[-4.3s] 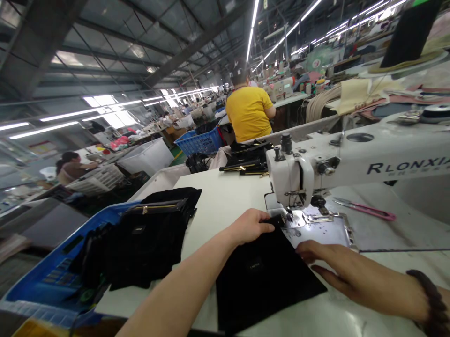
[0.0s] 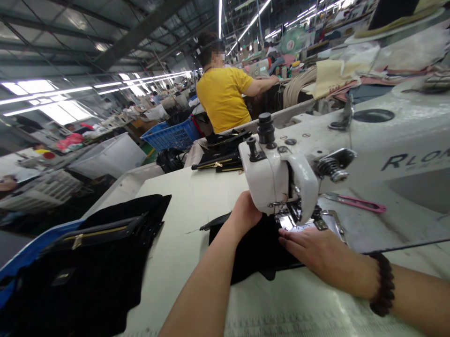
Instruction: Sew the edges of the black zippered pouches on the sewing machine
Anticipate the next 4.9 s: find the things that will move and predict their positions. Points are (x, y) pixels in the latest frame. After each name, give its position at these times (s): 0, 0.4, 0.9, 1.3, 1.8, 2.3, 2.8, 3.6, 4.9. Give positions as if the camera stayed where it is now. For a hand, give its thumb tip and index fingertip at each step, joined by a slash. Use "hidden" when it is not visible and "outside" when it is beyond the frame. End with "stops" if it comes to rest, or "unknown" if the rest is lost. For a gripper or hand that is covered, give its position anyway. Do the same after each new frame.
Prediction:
black zippered pouch: (257, 247) (240, 236) (241, 238) (242, 237) (242, 238) (242, 238) (242, 236) (238, 220) (234, 243)
right hand: (298, 245)/(279, 242) (290, 252)/(290, 254) (305, 269)/(294, 265) (309, 273)/(303, 277) (308, 274)/(305, 278) (307, 273)/(308, 279) (307, 268)/(305, 272) (296, 258)/(288, 247) (296, 262)/(291, 254)

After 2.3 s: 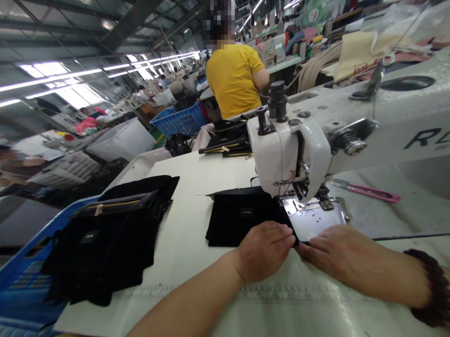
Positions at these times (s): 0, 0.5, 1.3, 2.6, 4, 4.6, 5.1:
black zippered pouch: (245, 217) (245, 216) (242, 201) (237, 222) (267, 253) (268, 254) (268, 259)
left hand: (294, 245)/(298, 243) (292, 249)/(296, 244) (283, 226)/(286, 226) (258, 213)/(262, 203) (286, 246)/(293, 241) (287, 243)/(292, 233) (295, 326)/(304, 307)
right hand: (306, 252)/(306, 258) (306, 247)/(303, 251) (296, 237)/(289, 228) (296, 241)/(291, 235) unknown

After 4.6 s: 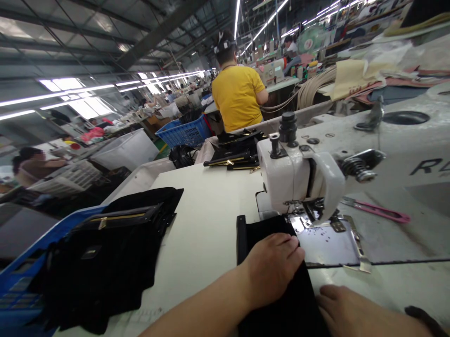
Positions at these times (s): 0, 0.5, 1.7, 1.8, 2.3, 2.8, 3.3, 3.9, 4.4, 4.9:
black zippered pouch: (278, 276) (279, 283) (281, 291) (281, 289) (280, 281) (273, 259) (269, 249) (263, 223) (258, 208) (254, 199)
left hand: (298, 265)/(302, 254) outside outside outside outside (309, 334)/(314, 321) (302, 317)/(305, 305) (291, 275)/(295, 258) (285, 250)/(288, 233) (280, 232)/(279, 224)
right hand: (306, 328)/(300, 318) outside outside outside unknown

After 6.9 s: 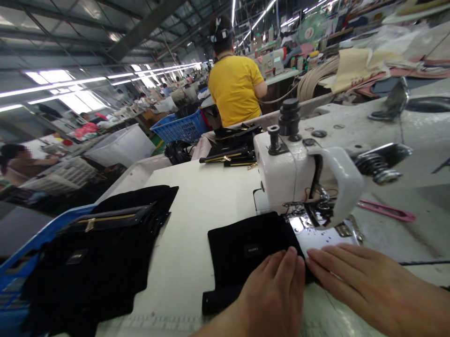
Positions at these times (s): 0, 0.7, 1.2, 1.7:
black zippered pouch: (252, 257) (250, 243) (247, 226) (246, 221)
left hand: (300, 289)/(304, 260) (296, 270)/(295, 251) (288, 255)/(291, 234) (282, 240)/(284, 231)
right hand: (348, 281)/(311, 274) (341, 271)/(305, 258) (333, 250)/(301, 242) (328, 244)/(295, 233)

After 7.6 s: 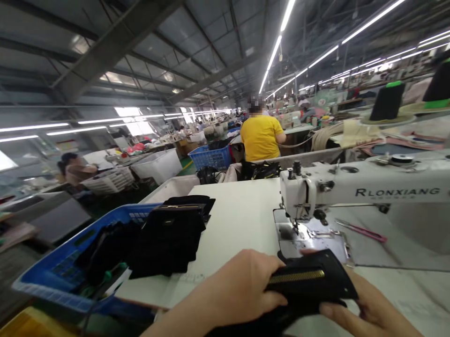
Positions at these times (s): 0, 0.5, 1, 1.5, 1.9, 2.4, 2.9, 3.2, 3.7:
black zippered pouch: (299, 292) (286, 290) (293, 291) (304, 303) (283, 286) (278, 285) (267, 271) (270, 272) (271, 268)
left hand: (282, 304)/(283, 290) (284, 256)/(285, 258) (287, 257)/(284, 252) (285, 255)/(281, 263) (283, 247)/(275, 251) (280, 242)/(273, 249) (277, 232)/(276, 238) (285, 237)/(285, 240) (286, 237)/(287, 242)

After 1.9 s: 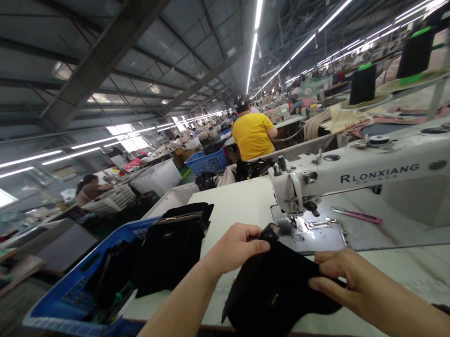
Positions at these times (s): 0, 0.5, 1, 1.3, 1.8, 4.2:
black zippered pouch: (278, 286) (273, 286) (265, 272) (271, 271) (272, 267) (280, 246)
left hand: (274, 247)/(268, 252) (271, 242)/(266, 249) (271, 231)/(271, 237) (283, 233)/(283, 236) (285, 233)/(287, 237) (287, 217)/(291, 217)
right hand: (305, 279)/(334, 301) (310, 280)/(334, 300) (309, 281)/(314, 275) (312, 274)/(296, 257) (309, 252)/(299, 261) (316, 247)/(300, 249)

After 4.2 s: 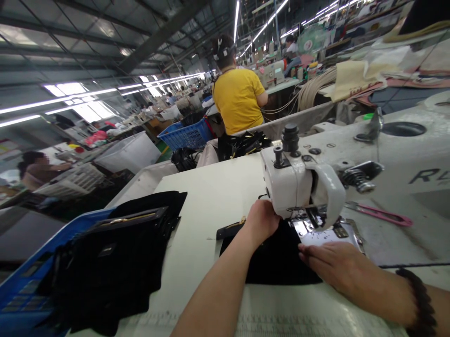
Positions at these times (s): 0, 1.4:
black zippered pouch: (271, 255) (265, 241)
right hand: (323, 265)/(298, 263) (312, 243)/(293, 240)

